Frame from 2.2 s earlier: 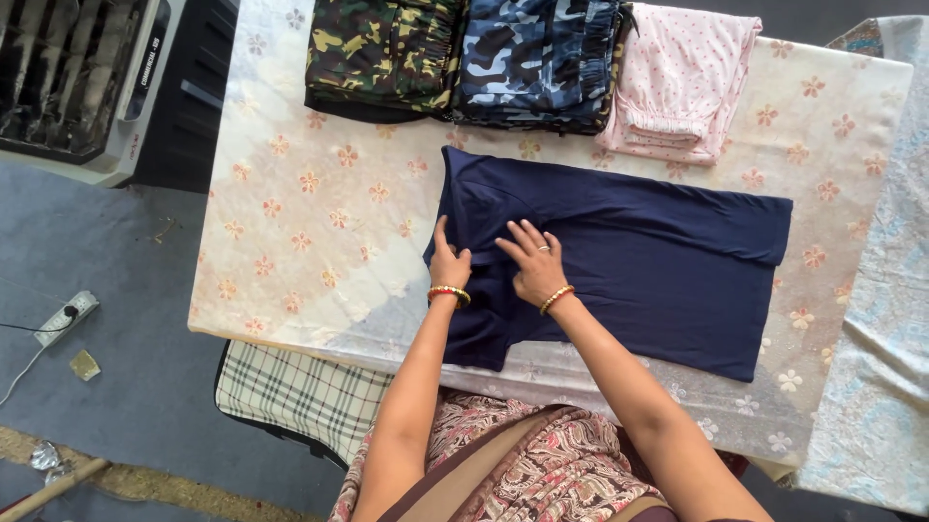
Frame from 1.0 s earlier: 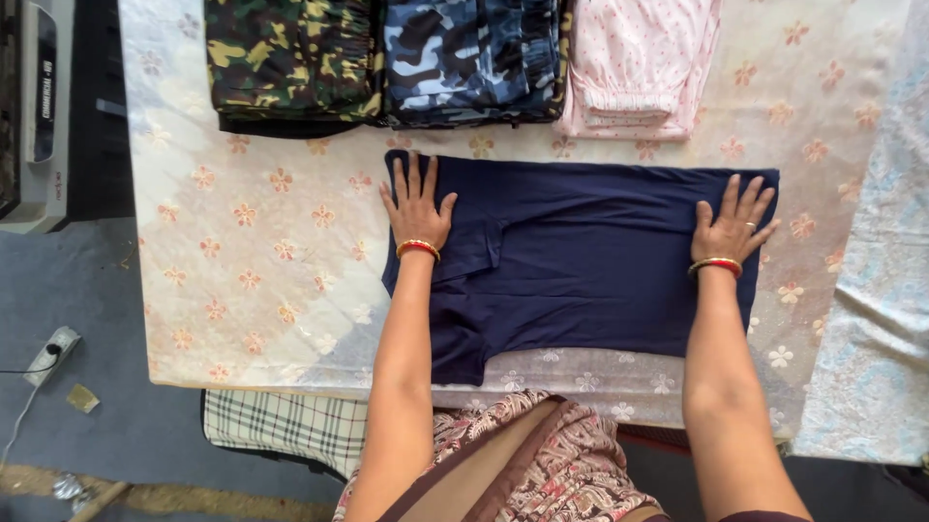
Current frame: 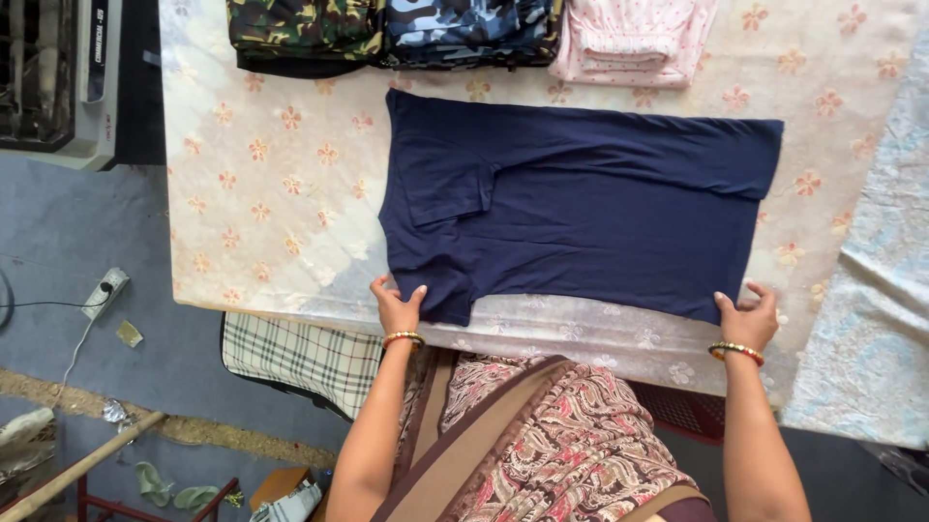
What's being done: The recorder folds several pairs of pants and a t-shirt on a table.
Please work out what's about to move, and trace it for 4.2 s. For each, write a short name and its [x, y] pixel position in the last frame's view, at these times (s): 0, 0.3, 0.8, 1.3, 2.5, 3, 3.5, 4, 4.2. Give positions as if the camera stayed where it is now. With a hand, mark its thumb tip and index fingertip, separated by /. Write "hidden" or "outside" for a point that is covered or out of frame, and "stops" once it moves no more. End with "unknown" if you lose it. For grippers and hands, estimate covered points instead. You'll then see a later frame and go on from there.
navy blue t-shirt: [578, 206] [579, 206] [578, 180] [584, 178] [570, 172] [585, 174] [569, 174] stops
left hand: [424, 288]/[384, 277] [419, 291]/[422, 289] [404, 170]/[384, 155] [396, 184]/[390, 173] [403, 225]/[388, 190] [405, 223]/[391, 196] [532, 195]/[522, 154] [517, 184]/[498, 142] [516, 181]/[498, 140]
right hand: [718, 295]/[750, 287] [723, 295]/[726, 299] [772, 205]/[776, 195] [743, 217]/[765, 200] [758, 231]/[782, 214] [752, 235]/[772, 221] [587, 217]/[597, 178] [718, 172]/[755, 137] [729, 168]/[756, 134]

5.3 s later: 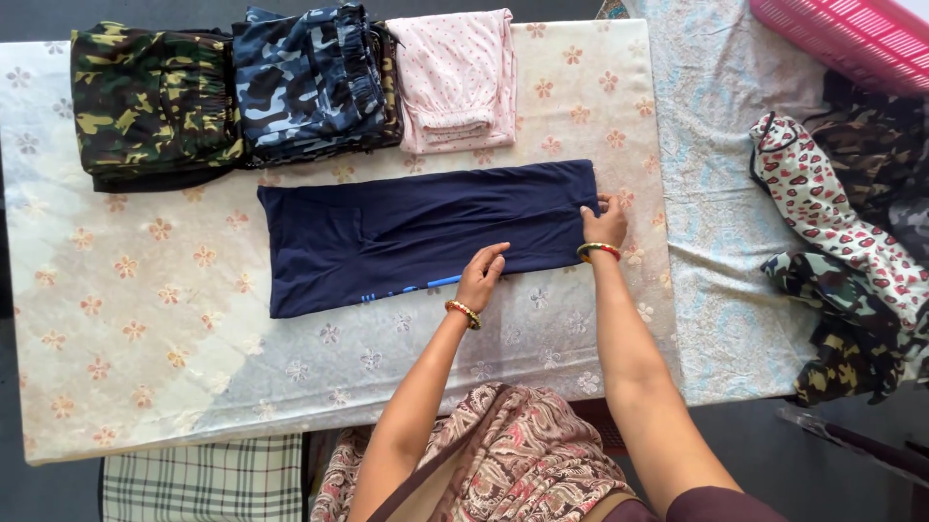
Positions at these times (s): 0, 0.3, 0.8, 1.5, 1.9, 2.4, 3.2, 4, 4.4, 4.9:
navy blue t-shirt: [433, 235] [416, 234] [418, 237] [430, 228] [416, 233] [368, 250] [307, 250] [260, 212] [406, 276] [436, 286]
left hand: [503, 259]/[508, 245] [507, 261]/[508, 245] [557, 219]/[568, 200] [538, 216]/[530, 204] [537, 238]/[507, 215] [421, 273]/[404, 254] [253, 299]/[247, 305] [181, 238]/[170, 231] [366, 338]/[379, 318] [356, 262]/[357, 259]
right hand: [580, 207]/[596, 199] [544, 220]/[546, 202] [536, 260]/[537, 242] [548, 226]/[542, 196] [516, 190]/[509, 188] [424, 198]/[419, 194] [242, 210]/[234, 204] [277, 147]/[262, 118] [489, 306]/[471, 289] [484, 228]/[483, 223]

